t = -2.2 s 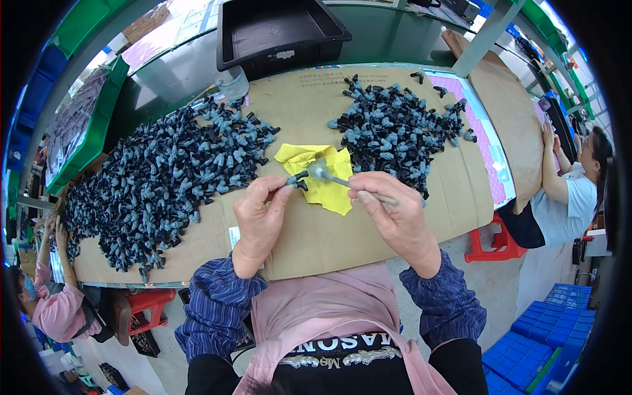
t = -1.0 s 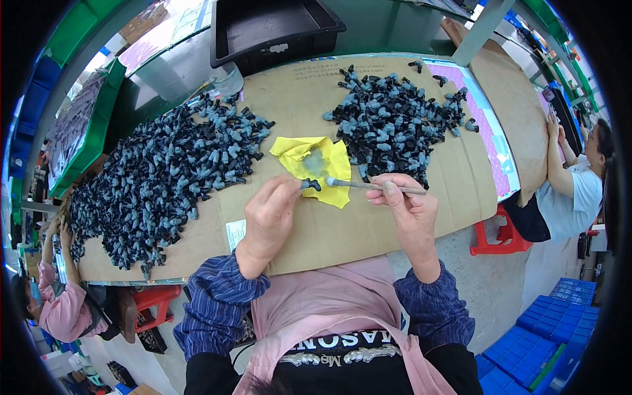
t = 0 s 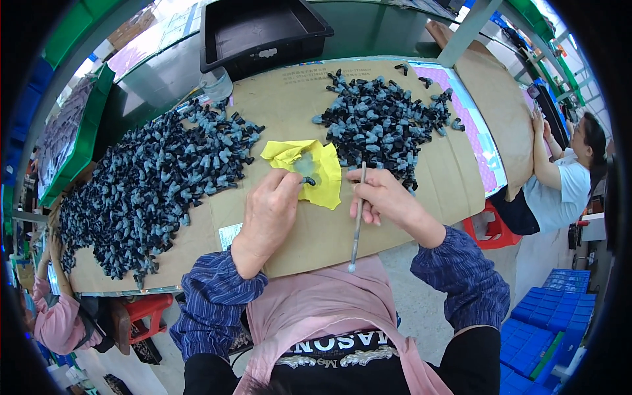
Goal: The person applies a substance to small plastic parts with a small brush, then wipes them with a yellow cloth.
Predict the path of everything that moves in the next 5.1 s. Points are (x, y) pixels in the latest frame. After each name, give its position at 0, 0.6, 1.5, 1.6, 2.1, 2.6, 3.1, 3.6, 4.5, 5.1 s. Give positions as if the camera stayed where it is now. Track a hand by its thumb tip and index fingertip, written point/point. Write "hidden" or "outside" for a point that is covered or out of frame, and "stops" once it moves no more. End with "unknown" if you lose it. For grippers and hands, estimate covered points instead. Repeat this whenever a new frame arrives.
small brush with white tip: (358, 216) (340, 236) (345, 236) (356, 236) (369, 232) (384, 210) (376, 207) (380, 174) (334, 172) (339, 177)
black and gray plastic part: (306, 181) (306, 181) (304, 181) (301, 184) (293, 188) hidden hidden hidden hidden hidden
black and gray plastic part: hidden hidden hidden hidden hidden hidden (310, 118) (294, 159) (285, 192) (284, 186)
left hand: (296, 186)/(298, 179) (302, 185)/(303, 180) (298, 186)/(299, 179) (290, 188)/(291, 180) (284, 191)/(280, 186) (201, 158)/(198, 147) (305, 120)/(309, 110) (285, 167)/(283, 163) (280, 202)/(279, 198) (278, 195)/(278, 189)
right hand: (356, 191)/(342, 175) (332, 216)/(314, 192) (338, 218)/(323, 186) (349, 216)/(333, 180) (364, 205)/(347, 175) (394, 176)/(375, 171) (400, 177)/(382, 178) (417, 178)/(396, 170) (334, 181)/(327, 172) (342, 184)/(338, 175)

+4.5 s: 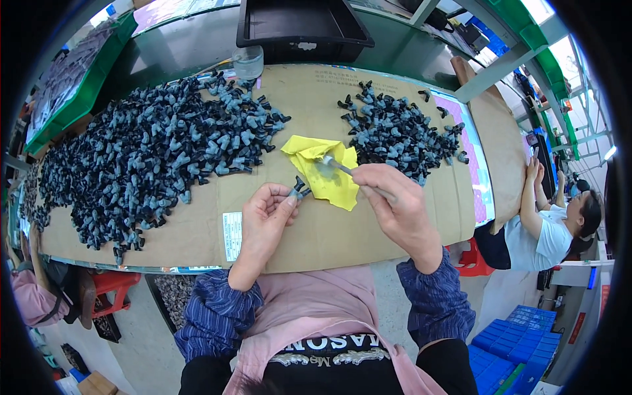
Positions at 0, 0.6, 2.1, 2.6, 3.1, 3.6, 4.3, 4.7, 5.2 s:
small brush with white tip: (360, 179) (362, 185) (362, 213) (386, 210) (379, 206) (371, 207) (372, 209) (368, 210) (376, 209)
black and gray plastic part: (299, 189) (300, 182) (296, 176) (310, 181) (313, 182) (313, 184) (309, 183) stops
left hand: (293, 197)/(292, 193) (293, 190)/(293, 184) (289, 180)/(289, 180) (292, 195)/(304, 185) (295, 201)/(311, 186) (299, 204)/(313, 190) (296, 199)/(306, 185) (300, 195)/(303, 185) (294, 196)/(302, 185)
right hand: (358, 188)/(354, 178) (363, 192)/(362, 182) (360, 221)/(367, 212) (388, 216)/(395, 206) (373, 212)/(382, 204) (367, 212)/(375, 203) (368, 215)/(377, 206) (366, 217)/(374, 207) (372, 216)/(381, 207)

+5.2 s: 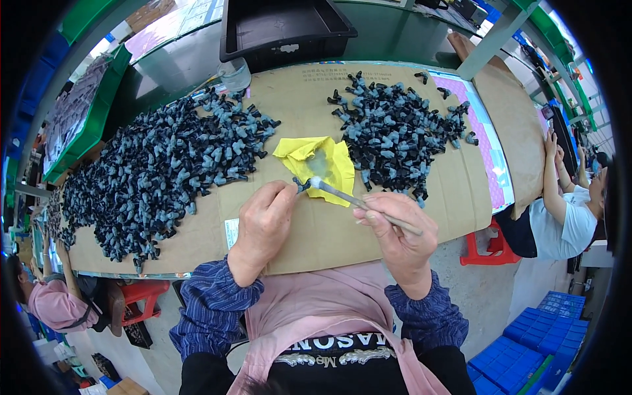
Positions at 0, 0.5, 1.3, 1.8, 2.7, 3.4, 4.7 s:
small brush with white tip: (364, 205) (373, 190) (388, 185) (363, 177) (365, 196) (372, 195) (353, 204)
black and gray plastic part: hidden hidden (308, 100) (302, 159) (311, 186) (302, 179) (232, 157)
left hand: (290, 198)/(294, 187) (233, 187)/(245, 170) (308, 103)/(307, 97) (293, 161)/(291, 158) (294, 205)/(304, 194) (289, 203)/(299, 192) (233, 163)/(229, 159)
right hand: (361, 212)/(368, 203) (371, 197)/(372, 187) (410, 188)/(397, 184) (379, 190)/(376, 174) (382, 202)/(377, 189) (376, 199)/(375, 190) (360, 210)/(359, 201)

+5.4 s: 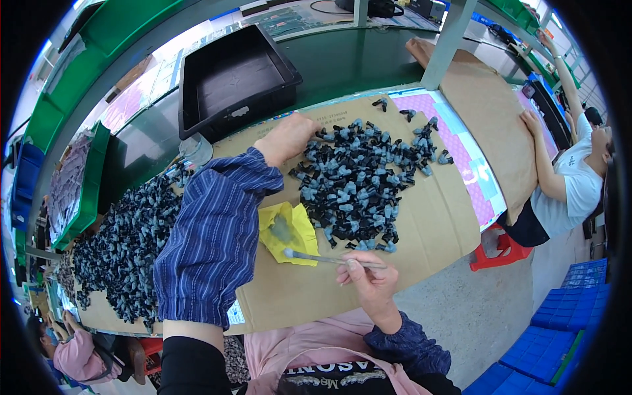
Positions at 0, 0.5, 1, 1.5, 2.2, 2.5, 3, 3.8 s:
small brush with white tip: (335, 260) (349, 258) (315, 252) (311, 268) (315, 269) (308, 269) (304, 270) (326, 261)
black and gray plastic part: (322, 133) (275, 149) (269, 231) (258, 226) (262, 239) (255, 239) (252, 238) hidden
left hand: (306, 136)/(317, 132) (269, 150)/(271, 141) (266, 237)/(259, 233) (249, 229)/(251, 231) (254, 249)/(252, 245) (252, 247)/(246, 242) (251, 246)/(246, 245) (297, 144)/(302, 137)
right hand: (349, 262)/(343, 256) (368, 261)/(361, 254) (328, 263)/(325, 249) (319, 277)/(317, 267) (329, 279)/(326, 265) (319, 277)/(315, 265) (315, 279)/(311, 268) (338, 266)/(334, 257)

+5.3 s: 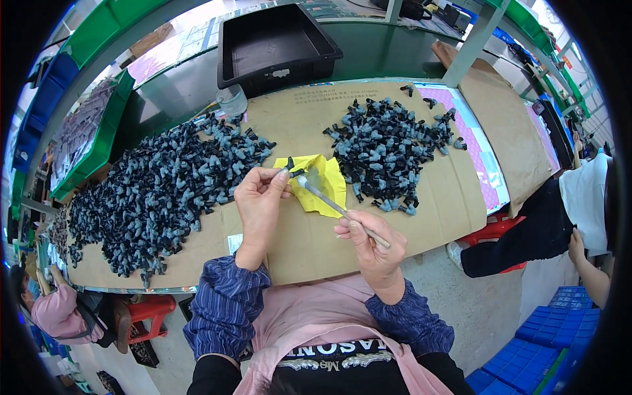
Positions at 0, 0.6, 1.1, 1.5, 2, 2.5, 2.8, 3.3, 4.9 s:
small brush with white tip: (344, 212) (361, 205) (355, 210) (343, 211) (352, 210) (376, 204) (360, 193) (337, 215) (325, 225)
black and gray plastic part: (291, 169) (298, 181) (291, 184) (264, 174) hidden hidden hidden hidden hidden
black and gray plastic part: hidden hidden hidden hidden hidden (303, 132) (290, 175) (284, 185) (268, 200)
left hand: (284, 172)/(283, 174) (286, 191)/(287, 183) (279, 196)/(285, 187) (250, 186)/(254, 176) (319, 144)/(335, 136) (302, 138)/(302, 128) (285, 184)/(281, 171) (282, 197)/(276, 187) (267, 209)/(259, 202)
right hand: (349, 222)/(349, 211) (370, 216)/(368, 201) (362, 215)/(360, 205) (352, 216)/(350, 206) (362, 216)/(359, 207) (387, 212)/(383, 203) (378, 207)/(374, 193) (344, 225)/(344, 213) (337, 234)/(336, 221)

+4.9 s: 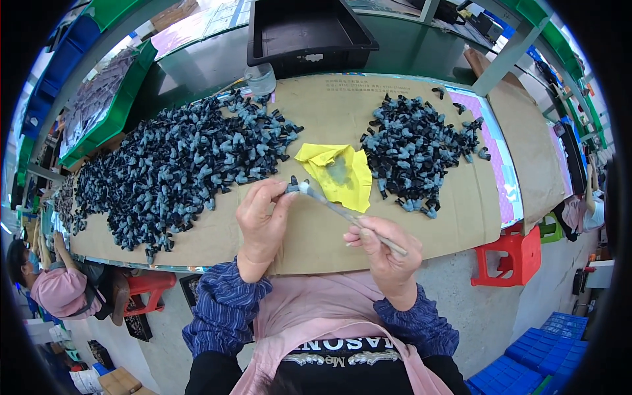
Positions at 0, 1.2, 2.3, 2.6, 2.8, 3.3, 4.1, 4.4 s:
small brush with white tip: (353, 219) (405, 205) (370, 215) (386, 208) (368, 206) (371, 222) (385, 215) (397, 216)
black and gray plastic part: hidden (343, 146) (318, 170) (321, 184) (326, 192) (312, 183) hidden hidden
left hand: (291, 195)/(284, 186) (337, 149)/(333, 146) (309, 177)/(307, 176) (307, 195)/(314, 185) (308, 205)/(322, 193) (302, 195)/(301, 184) (326, 138)/(335, 132) (362, 140)/(375, 132)
right hand: (364, 230)/(365, 217) (417, 220)/(416, 206) (375, 226)/(378, 215) (397, 220)/(398, 207) (376, 215)/(374, 203) (375, 230)/(376, 219) (390, 223)/(390, 214) (404, 225)/(404, 215)

